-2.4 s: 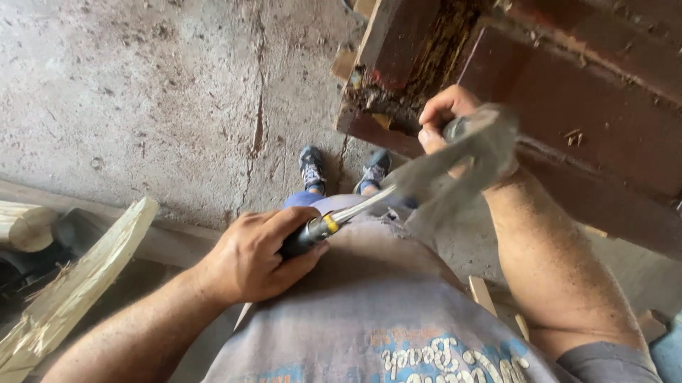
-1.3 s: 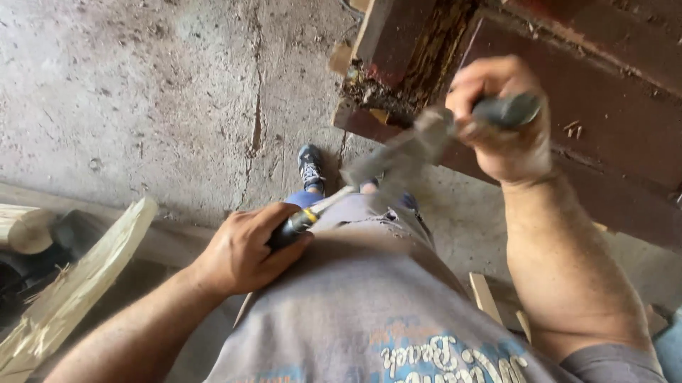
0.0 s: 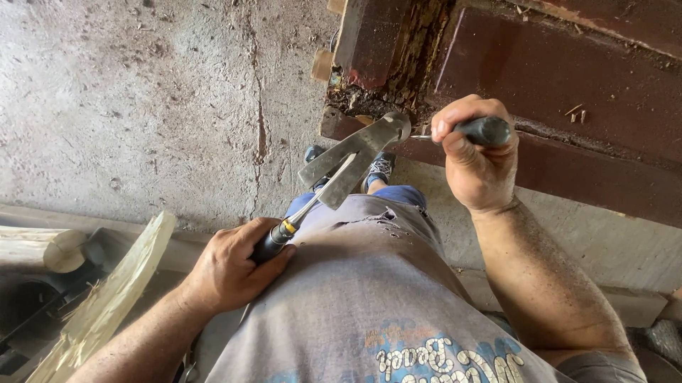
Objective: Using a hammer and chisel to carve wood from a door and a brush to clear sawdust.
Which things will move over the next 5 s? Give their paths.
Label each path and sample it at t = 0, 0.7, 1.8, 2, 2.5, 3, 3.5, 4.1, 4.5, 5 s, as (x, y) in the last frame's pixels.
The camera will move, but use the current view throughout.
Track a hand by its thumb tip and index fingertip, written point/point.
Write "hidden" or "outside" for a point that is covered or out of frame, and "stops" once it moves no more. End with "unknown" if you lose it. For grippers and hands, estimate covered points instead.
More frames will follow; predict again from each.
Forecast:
claw hammer with black and yellow grip: (312, 202) (359, 220) (309, 214) (294, 201) (289, 197) (285, 192) (292, 201) (298, 202) (346, 191) (336, 213)
chisel with dark gray handle: (460, 133) (435, 152) (417, 194) (398, 205) (479, 116) (445, 125) (441, 122) (430, 121) (421, 129) (448, 129)
left hand: (291, 255)/(281, 230) (304, 264)/(300, 237) (280, 262)/(274, 236) (267, 256)/(261, 233) (268, 254)/(257, 232) (263, 250)/(257, 232) (271, 256)/(265, 237) (277, 252)/(270, 233) (298, 245)/(293, 214) (294, 260)/(288, 232)
right hand: (451, 138)/(449, 126) (401, 155)/(410, 152) (390, 201)/(392, 205) (389, 249)/(377, 220) (465, 96)/(497, 78) (422, 113)/(449, 99) (412, 115)/(429, 114) (387, 119)/(413, 115) (383, 138)/(404, 137) (424, 128)/(438, 114)

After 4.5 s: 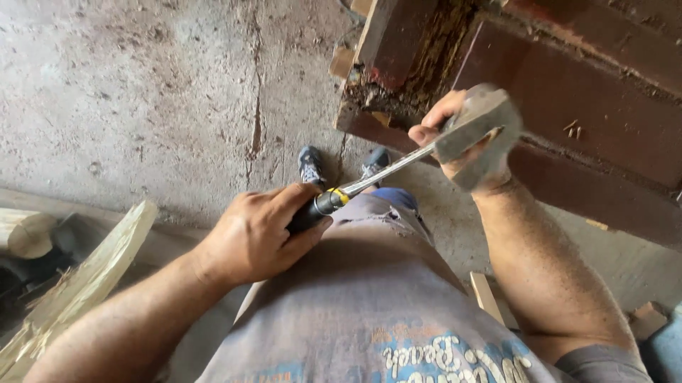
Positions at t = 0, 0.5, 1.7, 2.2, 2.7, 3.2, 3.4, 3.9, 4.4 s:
claw hammer with black and yellow grip: (375, 179) (359, 202) (331, 195) (355, 204) (387, 232) (351, 203) (337, 197) (344, 196) (358, 197)
chisel with dark gray handle: (450, 126) (485, 123) (464, 121) (476, 129) (463, 152) (483, 124) (471, 122) (477, 119) (486, 119)
left hand: (323, 228)/(321, 197) (314, 246)/(309, 217) (304, 248)/(296, 219) (321, 250)/(313, 221) (326, 257)/(322, 230) (313, 250)/(312, 222) (305, 248)/(303, 221) (312, 247)/(309, 223) (321, 244)/(319, 221)
right hand: (412, 132)/(432, 132) (462, 121)/(475, 109) (457, 132)/(452, 100) (463, 152)/(446, 128) (445, 177)/(437, 146) (459, 135)/(456, 115) (454, 129)/(453, 109) (456, 125)/(453, 104) (457, 130)/(455, 112)

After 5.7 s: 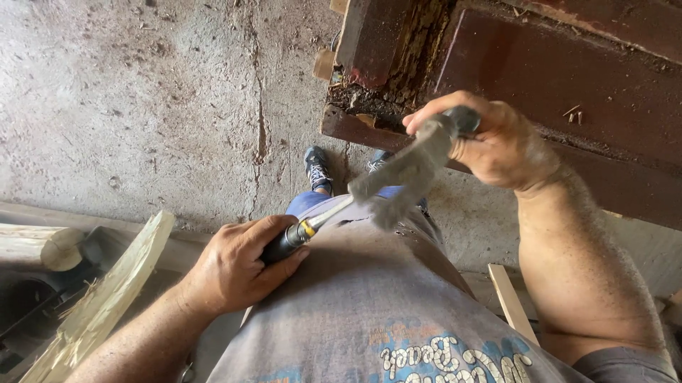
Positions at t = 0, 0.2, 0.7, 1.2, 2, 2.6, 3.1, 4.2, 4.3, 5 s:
claw hammer with black and yellow grip: (339, 207) (359, 198) (357, 212) (338, 199) (302, 200) (294, 195) (299, 194) (383, 215) (373, 201) (281, 186)
chisel with dark gray handle: (452, 121) (431, 131) (438, 135) (442, 168) (480, 109) (464, 106) (447, 122) (438, 137) (437, 139) (476, 106)
left hand: (302, 252)/(299, 228) (309, 245)/(306, 220) (312, 251)/(301, 225) (302, 250)/(291, 222) (279, 255)/(267, 226) (277, 249)/(272, 227) (280, 249)/(272, 222) (310, 252)/(309, 218) (306, 245)/(306, 212) (273, 241)/(265, 220)
right hand: (422, 139)/(412, 118) (420, 145)/(409, 125) (429, 170)/(421, 138) (421, 175)/(414, 156) (460, 121)/(506, 87) (450, 99)/(475, 85) (420, 126)/(445, 106) (406, 142)/(435, 128) (405, 144)/(432, 131) (456, 110)/(472, 84)

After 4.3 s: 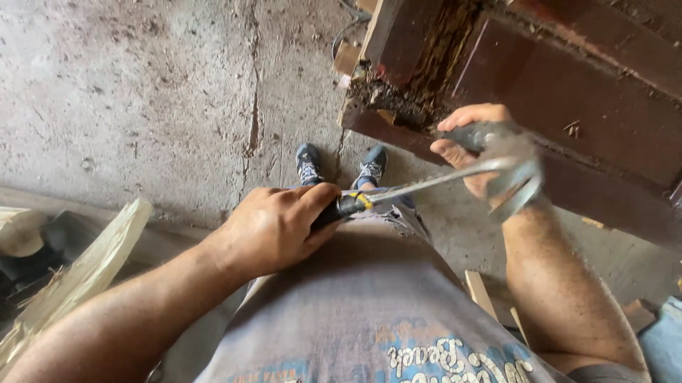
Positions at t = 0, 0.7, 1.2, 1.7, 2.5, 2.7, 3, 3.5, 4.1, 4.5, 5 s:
claw hammer with black and yellow grip: (405, 189) (303, 171) (324, 176) (395, 194) (396, 193) (365, 187) (326, 179) (328, 181) (373, 189) (401, 198) (330, 181)
chisel with dark gray handle: (465, 135) (517, 103) (494, 109) (467, 128) (470, 129) (516, 98) (506, 112) (485, 123) (470, 118) (466, 135) (509, 132)
left hand: (333, 230)/(337, 196) (292, 226)/(284, 205) (308, 229)/(301, 204) (347, 229)/(339, 206) (337, 229)/(336, 189) (328, 235)/(318, 206) (303, 234)/(295, 209) (304, 235)/(296, 209) (327, 235)/(319, 209) (337, 233)/(331, 204) (307, 236)/(300, 209)
right hand: (433, 138)/(460, 127) (501, 104)/(512, 83) (477, 114)/(475, 103) (493, 118)/(457, 118) (478, 170)/(469, 122) (514, 90)/(518, 88) (483, 109)/(502, 102) (456, 126)/(471, 115) (437, 139)/(445, 130) (440, 151)/(444, 133) (506, 140)/(510, 126)

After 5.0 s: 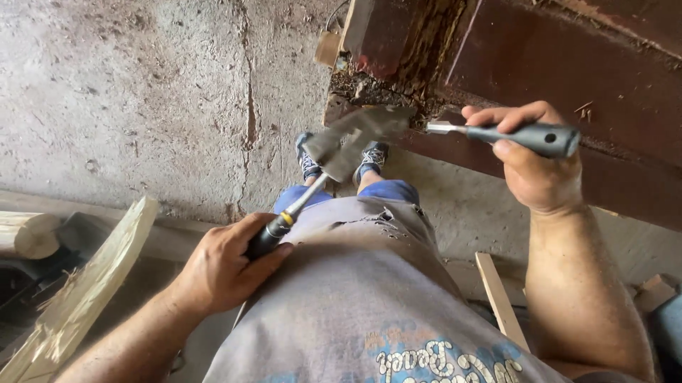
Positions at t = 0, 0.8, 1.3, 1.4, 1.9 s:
claw hammer with black and yellow grip: (310, 193) (326, 164) (318, 172) (315, 175) (302, 179)
chisel with dark gray handle: (501, 134) (498, 118) (477, 103) (473, 102) (464, 100)
left hand: (287, 253)/(279, 224) (318, 229)/(302, 219) (308, 236)/(299, 218) (303, 237)/(294, 221) (287, 244)/(281, 222)
right hand: (498, 143)/(502, 128) (474, 138)/(478, 109) (447, 114)/(458, 95) (445, 110)/(456, 89) (430, 106)/(448, 89)

